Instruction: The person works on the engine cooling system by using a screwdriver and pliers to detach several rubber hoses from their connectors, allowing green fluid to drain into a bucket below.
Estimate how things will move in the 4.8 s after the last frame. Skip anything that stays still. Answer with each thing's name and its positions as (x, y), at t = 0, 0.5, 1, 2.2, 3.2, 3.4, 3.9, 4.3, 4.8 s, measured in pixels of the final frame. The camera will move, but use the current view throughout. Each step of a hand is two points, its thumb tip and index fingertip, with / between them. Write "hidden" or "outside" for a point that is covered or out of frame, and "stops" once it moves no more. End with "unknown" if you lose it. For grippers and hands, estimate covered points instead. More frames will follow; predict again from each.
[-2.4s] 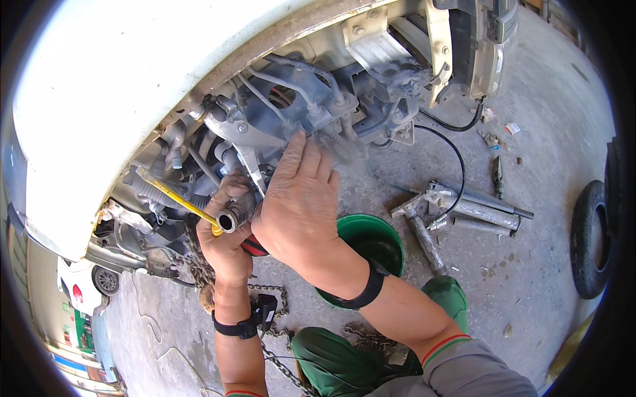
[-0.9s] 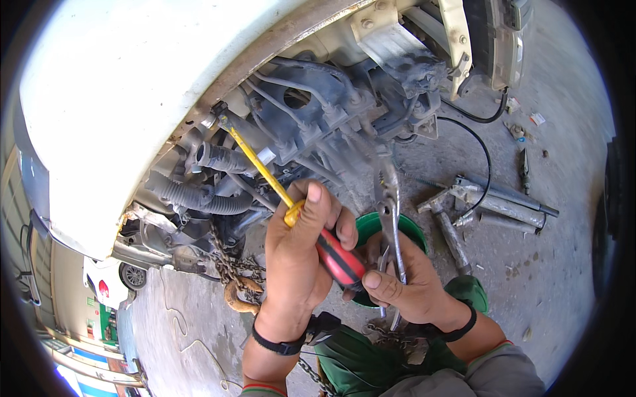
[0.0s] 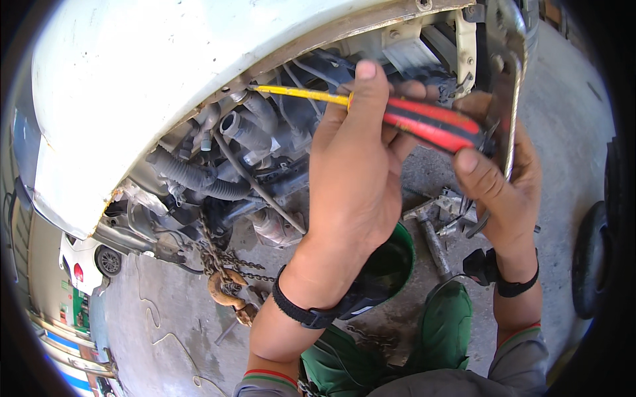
red-handled screwdriver with yellow shaft: (354, 101) (296, 119) (187, 170) (293, 182) (290, 173) (277, 177) (290, 169) (298, 155) (275, 181)
metal slip-joint pliers: (505, 124) (546, 102) (91, 273) (429, 250) (415, 248) (413, 248) stops
left hand: (361, 64)/(394, 83) (249, 73)/(327, 99) (155, 134)/(189, 174) (300, 170)/(307, 175) (293, 154)/(306, 173) (286, 155)/(293, 170) (305, 149)/(304, 163) (308, 141)/(300, 148) (293, 171)/(278, 167)
right hand: (460, 150)/(466, 97) (345, 265)/(415, 102) (164, 322)/(145, 249) (414, 255)/(416, 249) (402, 262)/(405, 253) (400, 264)/(402, 254) (399, 263)/(400, 254) (397, 266)/(399, 253) (397, 270)/(399, 252)

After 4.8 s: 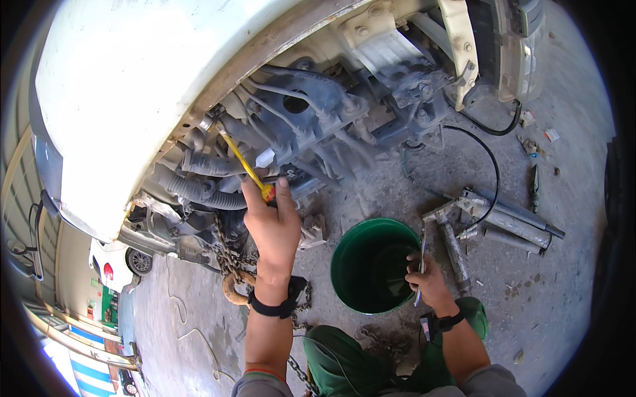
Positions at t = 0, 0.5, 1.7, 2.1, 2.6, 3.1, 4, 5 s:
red-handled screwdriver with yellow shaft: (267, 192) (306, 201) (293, 131) (273, 94) (290, 154) (240, 258) (232, 208) (256, 200)
metal slip-joint pliers: (422, 256) (424, 256) (501, 135) (509, 6) (497, 173) (428, 247) (266, 161) (265, 139)
left hand: (284, 182)/(270, 178) (312, 195)/(317, 185) (269, 99)/(290, 116) (236, 83)/(266, 70) (254, 137)/(292, 127) (253, 246)/(262, 242) (250, 187)/(254, 177) (271, 175)/(272, 161)
right hand: (407, 277)/(410, 258) (407, 275)/(411, 263) (449, 151)/(437, 128) (450, 8)/(432, 39) (424, 224)/(437, 180) (392, 284)/(395, 266) (306, 174)/(305, 170) (301, 211)/(323, 132)

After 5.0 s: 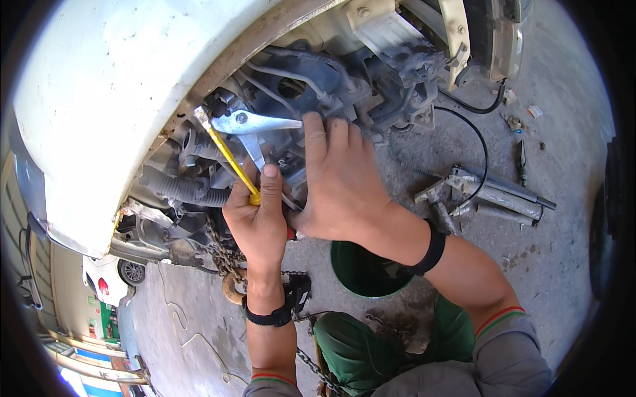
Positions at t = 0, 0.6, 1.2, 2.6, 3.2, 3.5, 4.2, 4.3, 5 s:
red-handled screwdriver with yellow shaft: (254, 197) (259, 197) (267, 211) (263, 203) (261, 199) (264, 199) (265, 197) (262, 199) (285, 191)
metal slip-joint pliers: (258, 131) (262, 131) (271, 142) (264, 137) (263, 138) (266, 137) (265, 136) (261, 138) (262, 146)
left hand: (269, 168)/(268, 153) (274, 166)/(280, 176) (278, 179)/(274, 163) (277, 174)/(268, 160) (276, 170)/(264, 164) (280, 170)/(260, 158) (276, 171)/(261, 166) (275, 172)/(263, 166) (298, 163)/(284, 170)
right hand: (301, 203)/(320, 119) (304, 202)/(328, 116) (341, 147)/(332, 130) (299, 193)/(322, 144) (291, 188)/(313, 152) (290, 190)/(311, 152) (296, 195)/(311, 159) (292, 198)/(312, 155) (288, 200)/(286, 183)

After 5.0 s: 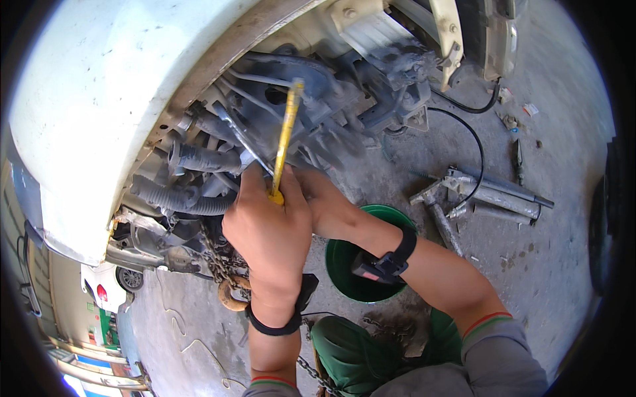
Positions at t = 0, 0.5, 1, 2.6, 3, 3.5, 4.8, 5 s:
red-handled screwdriver with yellow shaft: (275, 197) (257, 215) (257, 224) (216, 220) (256, 199) (273, 187) (285, 174) (286, 169)
metal slip-joint pliers: (252, 151) (248, 157) (252, 162) (253, 158) (271, 151) (267, 139) (269, 131) (268, 130)
left hand: (288, 168)/(275, 175) (268, 187)/(262, 180) (266, 196)/(254, 183) (242, 181)/(260, 202) (267, 164)/(275, 184) (274, 158)/(284, 172) (290, 150)/(288, 166) (289, 146)/(289, 170)
right hand: (279, 205)/(278, 187) (284, 238)/(296, 181) (294, 217)/(275, 194) (330, 173)/(321, 169) (319, 159)/(304, 149) (323, 250)/(311, 143) (312, 196)/(301, 146) (306, 201)/(292, 150)

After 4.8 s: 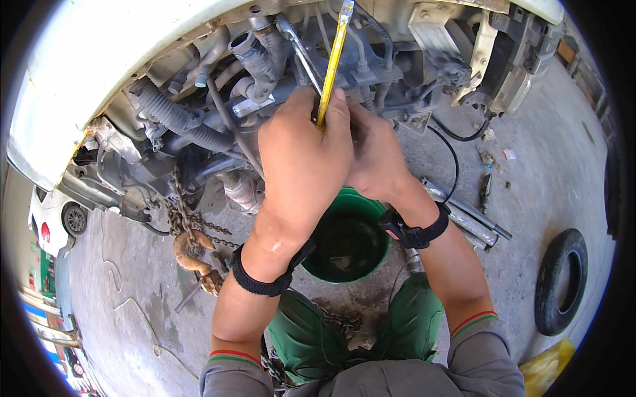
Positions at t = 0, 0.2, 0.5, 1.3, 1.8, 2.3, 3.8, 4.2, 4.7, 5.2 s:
red-handled screwdriver with yellow shaft: (321, 119) (324, 114) (306, 119) (295, 108) (226, 141) (263, 87) (254, 102) (258, 124) (244, 132) (241, 109)
metal slip-joint pliers: (312, 76) (313, 75) (298, 66) (305, 69) (323, 86) (361, 97) (347, 111) (335, 99) (318, 96) (346, 124)
gray open-ended rubber hose: (253, 58) (253, 58) (253, 58) (253, 58) (253, 58) (253, 58) (274, 51) (274, 93) (261, 111) (273, 111)
left hand: (339, 96)/(323, 114) (338, 93)/(323, 117) (325, 97)/(317, 120) (309, 85)/(313, 108) (235, 115)/(247, 99) (264, 80)/(254, 32) (263, 88)/(268, 53) (266, 105)/(278, 89) (255, 112)/(278, 101) (274, 93)/(273, 107)
right hand: (326, 154)/(327, 104) (320, 156)/(318, 105) (320, 160)/(329, 111) (306, 155)/(329, 116) (333, 149)/(342, 123) (355, 157)/(358, 132) (350, 165)/(367, 134) (346, 166)/(370, 135) (315, 176)/(375, 118) (338, 197)/(356, 138)

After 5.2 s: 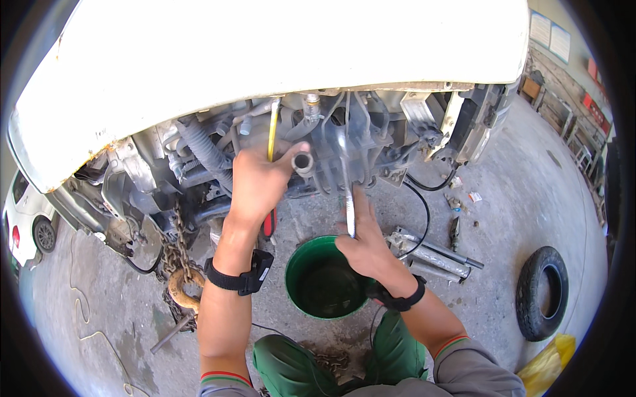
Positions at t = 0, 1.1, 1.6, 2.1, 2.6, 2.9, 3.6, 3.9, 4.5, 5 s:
red-handled screwdriver with yellow shaft: (270, 159) (289, 120) (279, 140) (274, 189) (269, 202) (275, 202) (305, 191) (306, 190) (310, 189) (303, 199)
metal slip-joint pliers: (347, 179) (387, 272) (401, 250) (351, 244) (342, 166) (337, 167) (332, 160) (329, 157) (305, 169) (260, 138)
gray open-ended rubber hose: (302, 164) (334, 128) (328, 129) (302, 194) (290, 226) (299, 219) (292, 179) (292, 179) (285, 160) (312, 213)
left hand: (301, 149)/(295, 160) (322, 119)/(295, 126) (319, 130)/(294, 127) (289, 185)/(298, 179) (297, 203)/(292, 197) (305, 198)/(300, 192) (305, 212)/(311, 193) (306, 211)/(306, 200) (308, 219)/(305, 199) (314, 200)/(308, 192)
right hand: (340, 237)/(354, 190) (387, 300)/(378, 281) (406, 288)/(393, 256) (413, 297)/(348, 264) (411, 228)/(324, 184) (407, 228)/(318, 187) (401, 226)/(315, 182) (403, 224)/(311, 177) (302, 251)/(268, 193) (192, 168)/(217, 139)

